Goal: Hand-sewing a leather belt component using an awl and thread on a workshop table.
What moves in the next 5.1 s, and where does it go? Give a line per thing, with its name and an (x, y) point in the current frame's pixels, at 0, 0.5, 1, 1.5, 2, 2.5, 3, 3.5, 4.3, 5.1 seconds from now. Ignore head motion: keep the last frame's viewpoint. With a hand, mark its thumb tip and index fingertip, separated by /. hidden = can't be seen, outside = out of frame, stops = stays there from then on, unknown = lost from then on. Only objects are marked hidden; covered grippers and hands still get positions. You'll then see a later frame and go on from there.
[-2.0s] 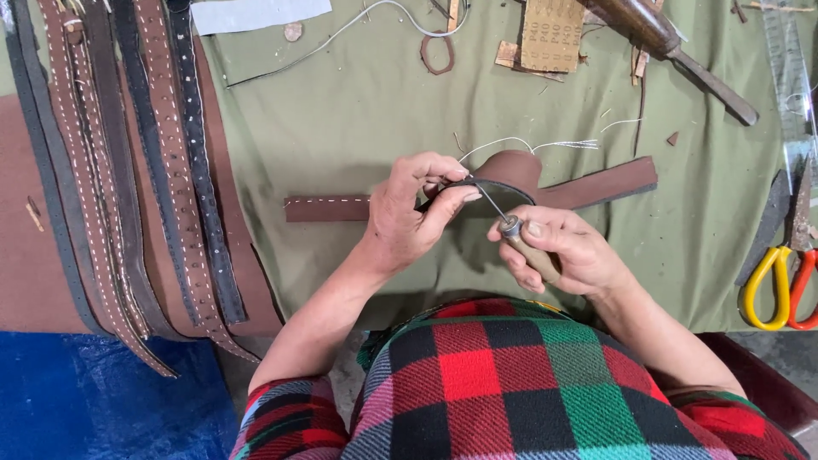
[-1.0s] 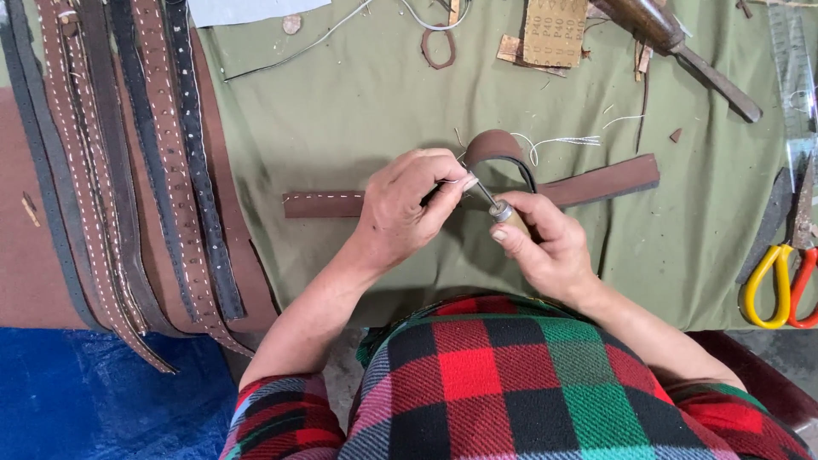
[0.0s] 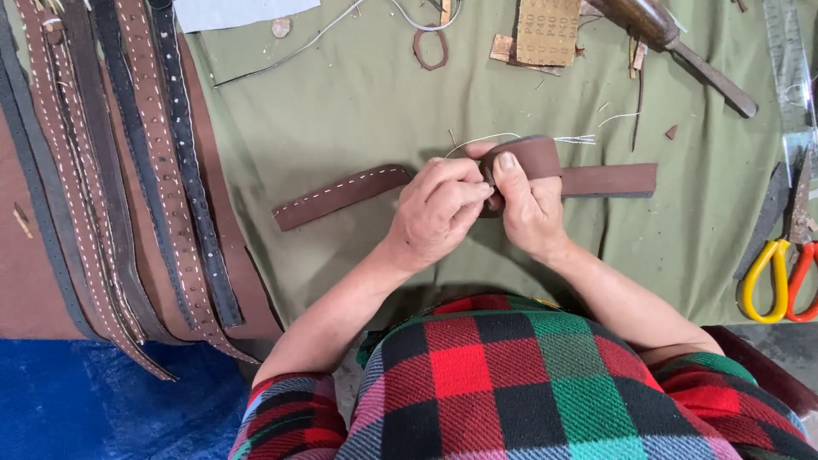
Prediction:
wooden-handled awl: (493, 199) (489, 192) (493, 218) (493, 227) (498, 219) (494, 224) (491, 231) (502, 207) (494, 201) (488, 209)
brown leather strap with partial stitching: (492, 164) (484, 163) (461, 173) (463, 182) (467, 183) (463, 179) (464, 184) (476, 167) (480, 157) (472, 162)
white sewing thread: (511, 135) (512, 133) (512, 154) (497, 156) (517, 159) (516, 157) (496, 153) (534, 147) (459, 164) (452, 169)
left hand: (482, 182)/(488, 190) (472, 177)/(474, 174) (445, 182)/(451, 173) (446, 175)/(455, 174) (460, 186)/(465, 182) (450, 181)/(454, 180) (449, 179)/(454, 187) (465, 179)/(465, 170) (443, 174)/(446, 178) (430, 171)/(426, 136)
right hand: (503, 155)/(470, 149) (501, 167)/(477, 149) (492, 228)/(474, 220) (489, 239)/(478, 237) (492, 232)/(480, 220) (494, 235)/(474, 226) (489, 246)/(475, 229) (490, 222)/(488, 193) (487, 211)/(477, 191) (480, 219)/(471, 197)

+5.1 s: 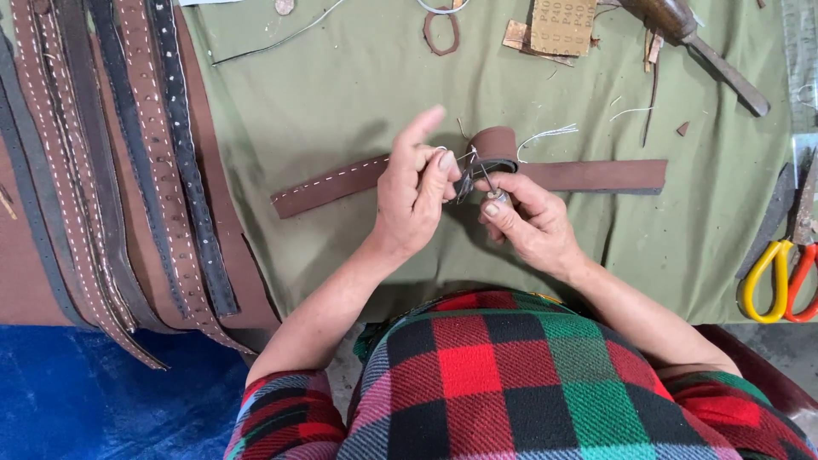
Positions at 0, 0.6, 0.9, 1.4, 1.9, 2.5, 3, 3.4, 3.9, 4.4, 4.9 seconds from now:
wooden-handled awl: (497, 199) (488, 207) (488, 214) (489, 223) (498, 228) (506, 204) (513, 98) (492, 110) stops
brown leather strap with partial stitching: (483, 149) (476, 153) (474, 159) (472, 163) (475, 166) (483, 138) (500, 34) (480, 49) stops
white sewing thread: (465, 156) (466, 152) (460, 156) (461, 163) (465, 166) (476, 169) (473, 102) (455, 101) (456, 109) (455, 118) (455, 116)
left hand: (441, 157)/(438, 120) (470, 169)/(468, 155) (459, 165)/(459, 162) (457, 169)/(458, 168) (464, 170)/(461, 166) (462, 138)/(462, 126) (480, 31)/(479, 21) (446, 63)/(457, 36) (444, 68)/(470, 57) (443, 78)/(467, 48) (447, 77)/(474, 55)
right hand: (488, 209)/(479, 187) (502, 193)/(474, 191) (504, 201)/(474, 197) (503, 211)/(472, 210) (510, 212)/(477, 216) (522, 202)/(484, 190) (526, 104)/(515, 82) (501, 94)/(476, 120) (508, 102)/(503, 126) (493, 122)/(493, 114) (495, 122)/(489, 123)

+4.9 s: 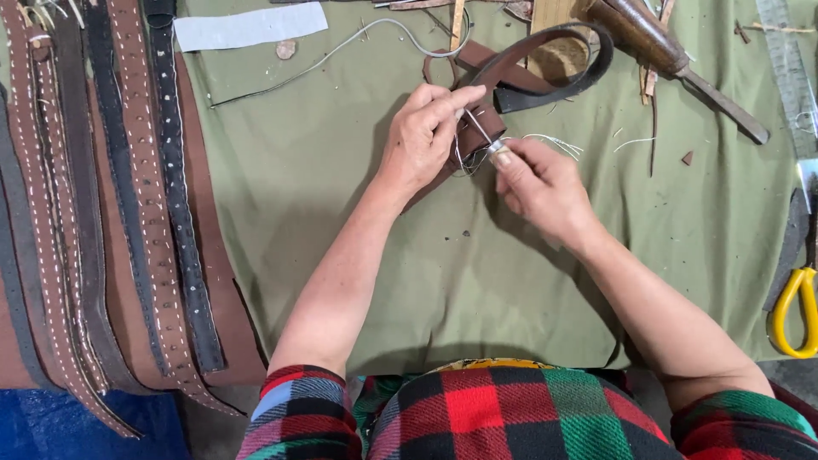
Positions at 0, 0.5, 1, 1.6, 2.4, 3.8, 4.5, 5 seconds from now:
wooden-handled awl: (497, 148) (498, 144) (500, 143) (500, 145) (505, 142) (511, 136) (538, 119) (526, 75)
brown leather strap with partial stitching: (482, 89) (470, 89) (470, 93) (468, 95) (466, 88) (467, 90) (464, 91) (472, 91)
white sewing thread: (460, 151) (460, 153) (460, 152) (462, 153) (461, 146) (460, 137) (459, 141) (467, 132)
left hand: (451, 113)/(478, 90) (447, 110)/(467, 85) (447, 110)/(469, 85) (452, 114)/(471, 86) (452, 108)/(448, 68) (447, 97)/(455, 83) (443, 96)/(453, 80) (459, 110)/(462, 82)
right hand: (502, 155)/(496, 157) (500, 159)/(504, 138) (500, 164)/(508, 134) (501, 162)/(503, 134) (517, 145)/(505, 151) (516, 149)/(513, 138) (534, 133)/(535, 141) (490, 109)/(500, 93)

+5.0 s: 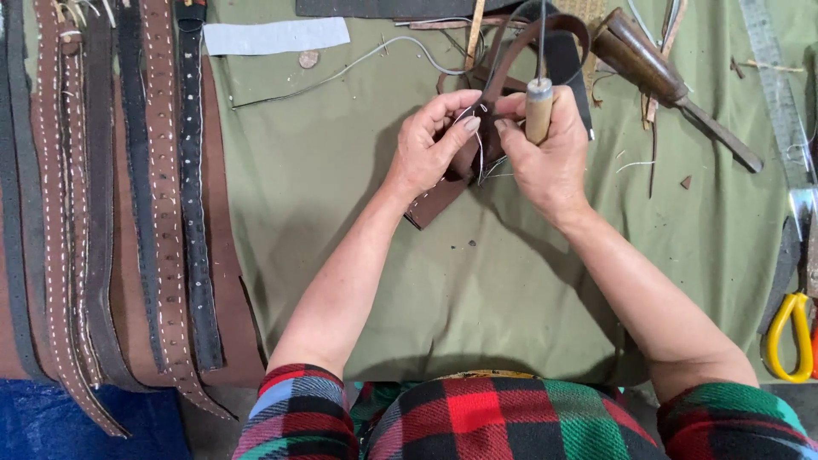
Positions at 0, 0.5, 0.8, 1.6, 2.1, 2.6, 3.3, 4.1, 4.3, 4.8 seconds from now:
wooden-handled awl: (539, 92) (538, 99) (567, 84) (557, 86) (589, 69) (575, 73) (583, 71) (577, 75) (573, 79) (551, 94)
brown leather strap with partial stitching: (487, 105) (495, 112) (498, 112) (503, 112) (507, 119) (501, 116) (502, 116) (498, 112) (501, 116) (478, 102)
white sewing thread: (479, 143) (495, 146) (494, 150) (497, 155) (499, 152) (499, 150) (499, 151) (497, 147) (500, 150) (492, 139)
left hand: (474, 122)/(477, 96) (492, 144)/(493, 99) (486, 140)/(486, 90) (484, 142)/(503, 92) (492, 140)/(489, 84) (489, 141)/(488, 85) (488, 140)/(488, 86) (485, 134)/(483, 83) (488, 134)/(491, 90) (475, 118)/(474, 96)
right hand: (504, 122)/(514, 107) (508, 109)/(519, 104) (528, 106)/(545, 103) (509, 117)/(534, 117) (524, 107)/(550, 109) (519, 109)/(539, 109) (528, 102)/(542, 105) (524, 119)/(543, 121) (520, 124)/(541, 127) (531, 112)/(539, 110)

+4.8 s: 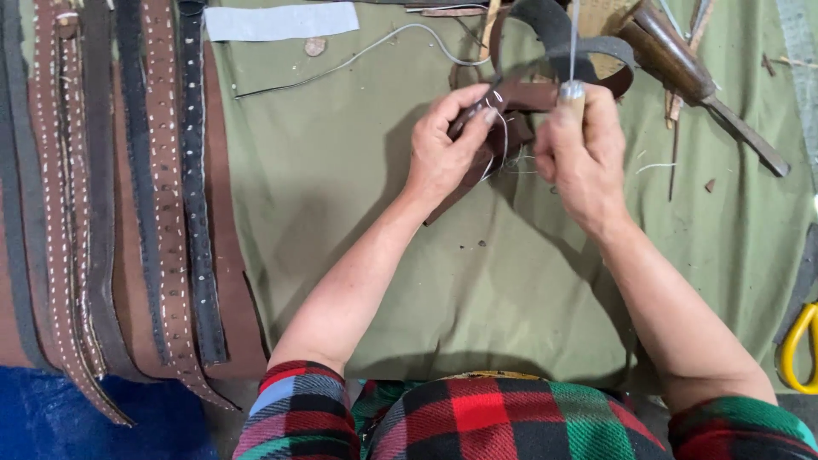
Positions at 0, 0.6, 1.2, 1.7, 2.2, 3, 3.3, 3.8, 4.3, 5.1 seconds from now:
wooden-handled awl: (571, 93) (530, 141) (530, 141) (529, 141) (531, 141) (530, 140) (531, 140) (570, 118) (574, 115) (570, 121)
brown leather strap with partial stitching: (492, 98) (484, 89) (484, 90) (488, 93) (487, 92) (499, 98) (507, 103) (506, 109) (508, 107) (510, 118)
white sewing thread: (505, 138) (482, 149) (483, 151) (486, 152) (486, 150) (498, 139) (509, 136) (527, 93) (531, 89) (531, 99)
left hand: (488, 115)/(488, 92) (474, 101)/(476, 79) (476, 102)/(478, 82) (481, 106)/(483, 87) (480, 106)/(482, 87) (488, 115)/(489, 94) (498, 119)/(497, 102) (501, 124)/(501, 110) (497, 123)/(499, 109) (509, 129)/(503, 130)
right hand: (549, 112)/(557, 110) (524, 158)/(535, 131) (524, 156)/(532, 131) (524, 158)/(532, 132) (526, 156)/(533, 131) (526, 156)/(533, 131) (524, 151)/(532, 127) (568, 129)/(562, 117) (573, 124)/(570, 111) (568, 130)/(573, 114)

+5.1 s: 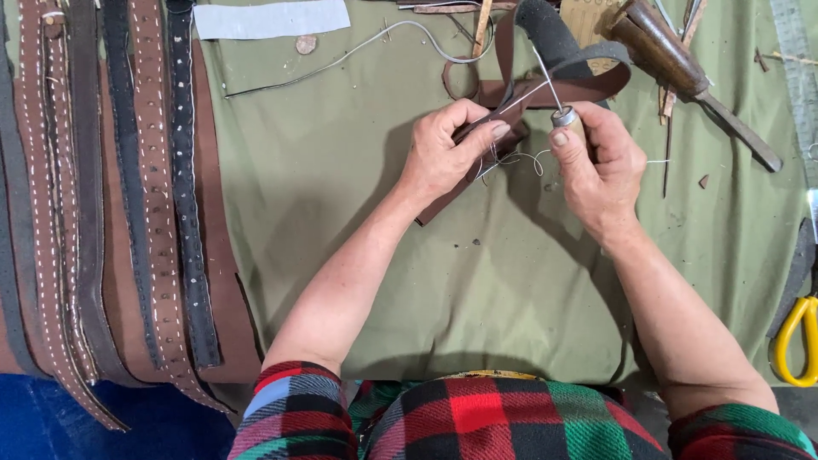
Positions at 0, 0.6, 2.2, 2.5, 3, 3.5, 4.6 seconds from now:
wooden-handled awl: (564, 118) (625, 82) hidden (760, 64) (583, 120) (566, 124) (503, 165)
brown leather strap with partial stitching: (504, 115) (504, 125) (505, 126) (502, 121) (496, 142) (476, 168) (477, 152)
white sewing thread: (524, 96) (555, 104) hidden (592, 148) (521, 158) (515, 167) (616, 189)
left hand: (503, 127)/(497, 128) (507, 137)/(494, 144) (500, 138)/(488, 134) (497, 135)/(485, 134) (494, 165)/(491, 148) (446, 176)/(451, 172) (473, 157)/(473, 157)
right hand: (562, 127)/(567, 110) (624, 87)/(626, 76) unknown

